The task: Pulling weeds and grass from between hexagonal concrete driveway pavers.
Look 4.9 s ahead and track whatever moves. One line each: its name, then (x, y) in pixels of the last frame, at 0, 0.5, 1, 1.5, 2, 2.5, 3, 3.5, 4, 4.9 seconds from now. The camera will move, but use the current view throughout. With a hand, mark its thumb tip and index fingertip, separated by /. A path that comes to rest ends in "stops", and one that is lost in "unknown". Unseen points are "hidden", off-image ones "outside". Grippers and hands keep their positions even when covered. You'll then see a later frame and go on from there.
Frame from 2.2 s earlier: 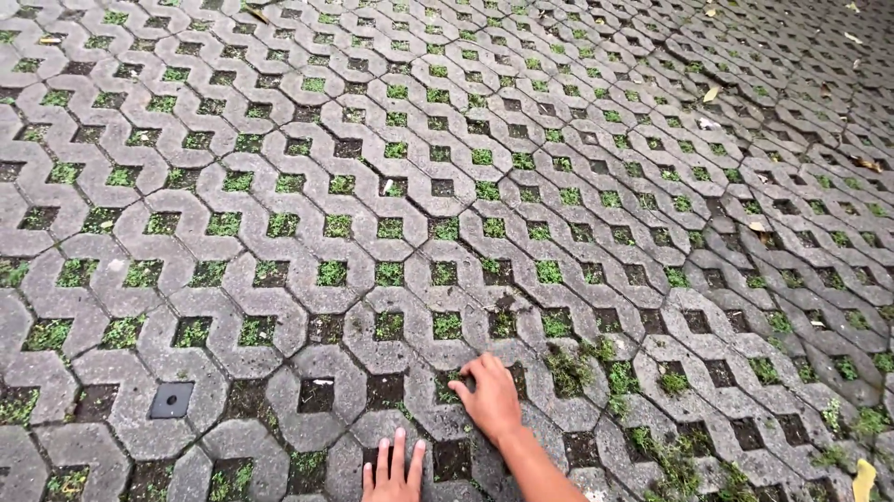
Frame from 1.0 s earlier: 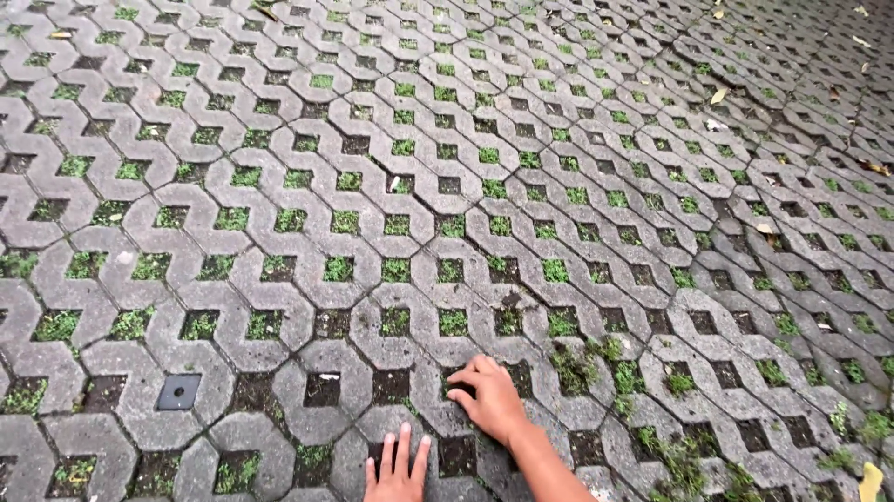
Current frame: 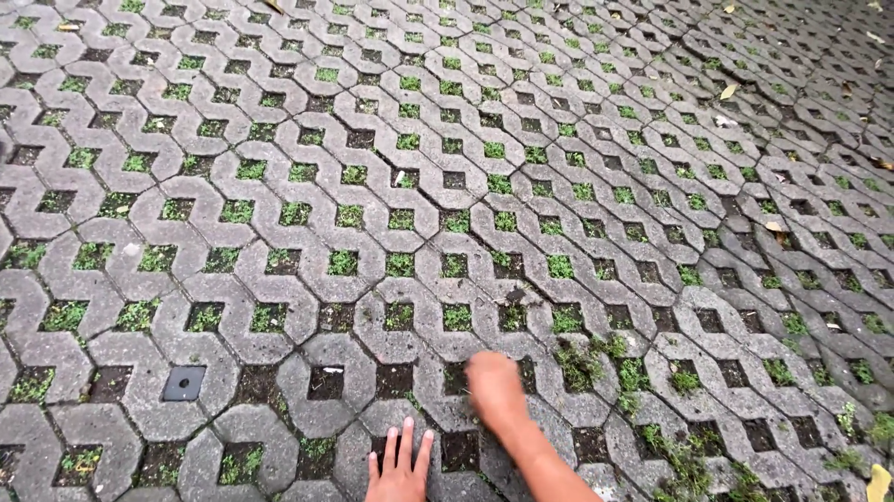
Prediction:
left hand: (420, 469)/(426, 430) (422, 468)/(427, 430) (429, 458)/(428, 433) (435, 459)/(428, 435) (431, 459)/(428, 434) (424, 460)/(425, 433) (429, 461)/(427, 434) (426, 457)/(426, 437) (421, 456)/(414, 419) (343, 489)/(328, 400)
right hand: (475, 371)/(478, 375) (474, 335)/(477, 331) (471, 318)/(464, 314) (462, 329)/(457, 321) (470, 318)/(473, 309) (471, 321)/(468, 319) (461, 290)/(473, 295) (402, 319)/(406, 318) (398, 321)/(403, 308) (409, 305)/(411, 300)

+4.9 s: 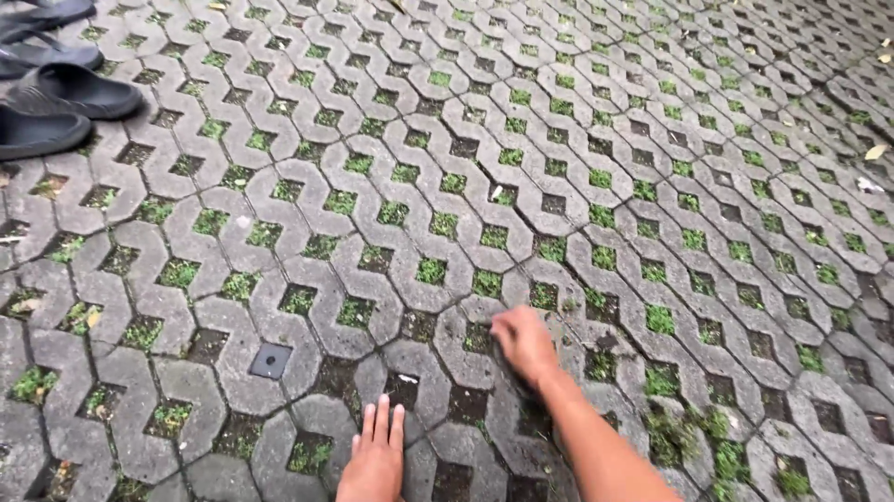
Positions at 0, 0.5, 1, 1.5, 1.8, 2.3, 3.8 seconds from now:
left hand: (397, 500)/(395, 406) outside/(400, 403) outside/(404, 398) (332, 383)/(323, 360) (422, 426)/(425, 352) (445, 442)/(461, 403) (422, 412)/(437, 388)
right hand: (494, 328)/(496, 322) (517, 317)/(517, 322) (445, 435)/(448, 428) (523, 446)/(537, 442) (557, 410)/(564, 412) (622, 360)/(617, 351) (654, 377)/(658, 364)

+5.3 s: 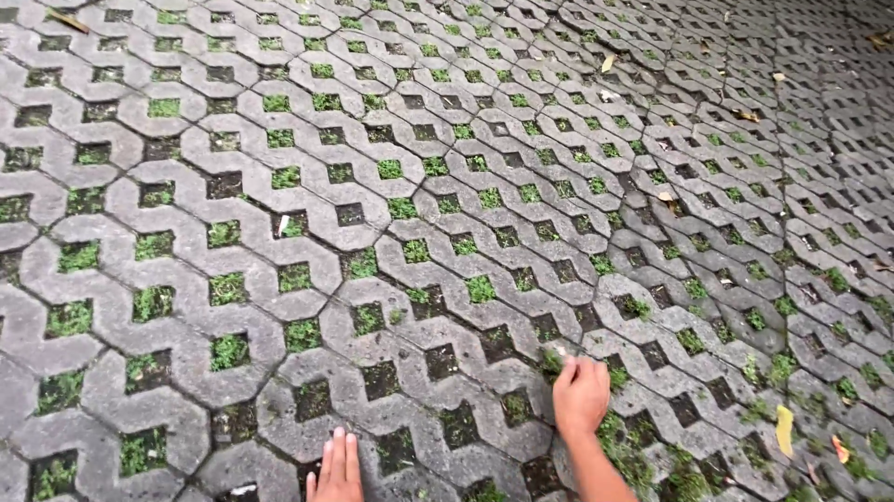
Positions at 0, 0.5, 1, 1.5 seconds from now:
left hand: (350, 470)/(351, 435) (349, 470)/(348, 436) (366, 498)/(349, 428) outside/(347, 428)
right hand: (569, 362)/(572, 367) (621, 419)/(630, 416) (533, 395)/(533, 402) (478, 438)/(478, 418)

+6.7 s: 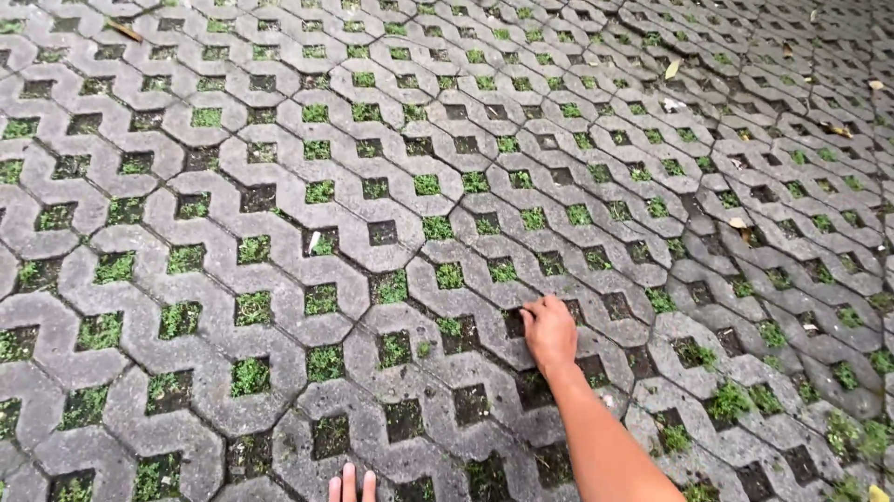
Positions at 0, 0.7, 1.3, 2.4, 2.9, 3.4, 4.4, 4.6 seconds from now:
right hand: (521, 315)/(526, 310) (510, 319)/(501, 311) (511, 325)/(511, 317) (537, 282)/(551, 276) (506, 306)/(512, 297) (538, 303)/(538, 312) (415, 315)/(418, 318) (382, 337)/(399, 338)

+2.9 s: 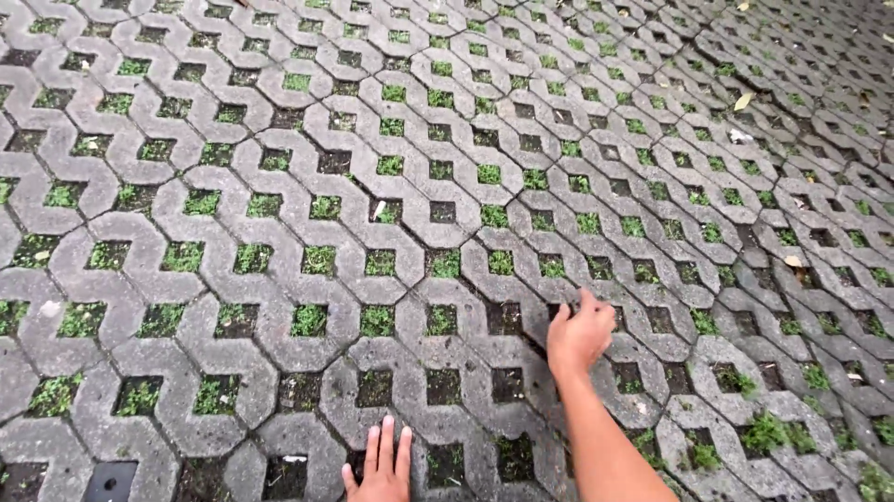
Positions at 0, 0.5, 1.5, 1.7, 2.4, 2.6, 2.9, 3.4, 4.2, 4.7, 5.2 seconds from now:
small weed sprigs: (441, 319) (441, 319) (441, 319) (441, 319) (439, 321) (447, 322) (439, 321) (440, 319) (551, 282) hidden hidden
dense green weed tuft: (377, 319) (377, 319) (377, 319) (377, 319) (377, 319) (377, 319) (377, 319) (377, 319) (377, 319) (371, 321) (493, 271)
right hand: (556, 303)/(563, 295) (585, 306)/(583, 315) (466, 298)/(468, 301) (433, 313)/(449, 317) (418, 342)/(433, 329) (442, 329)/(445, 330) (437, 333)/(439, 323) (435, 331)/(446, 326) (535, 293)/(540, 282) (357, 335)/(369, 315) (472, 295)/(479, 287)

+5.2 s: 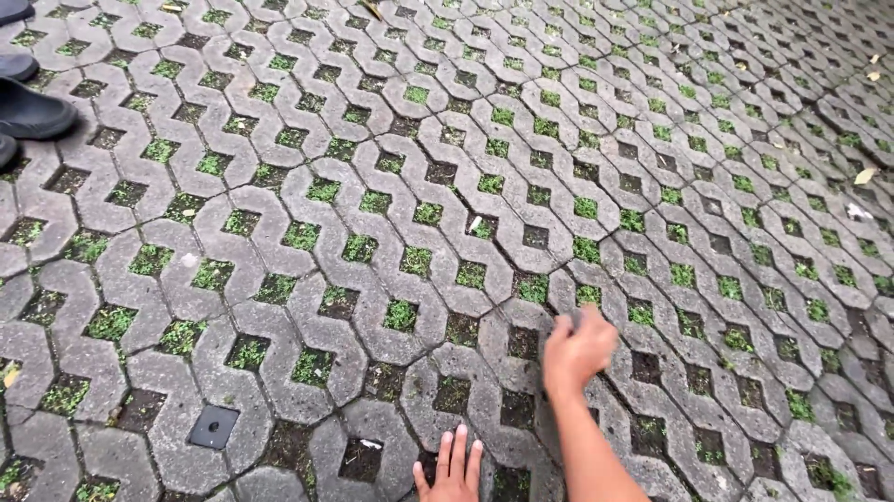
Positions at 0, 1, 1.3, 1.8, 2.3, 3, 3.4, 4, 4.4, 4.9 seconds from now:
left hand: (471, 476)/(476, 444) (468, 477)/(474, 443) (467, 478)/(474, 439) (409, 476)/(432, 435) (409, 474)/(430, 433) (407, 480)/(427, 438) (409, 490)/(429, 445) (338, 408)/(338, 394) (314, 401)/(309, 379) (316, 397)/(322, 372)
right hand: (565, 317)/(573, 311) (442, 340)/(449, 336) (540, 304)/(535, 307) (482, 348)/(473, 343) (487, 327)/(482, 322) (722, 349)/(707, 368) (579, 408)/(576, 406) (509, 456)/(518, 454) (456, 483)/(459, 470) (410, 492)/(414, 481)

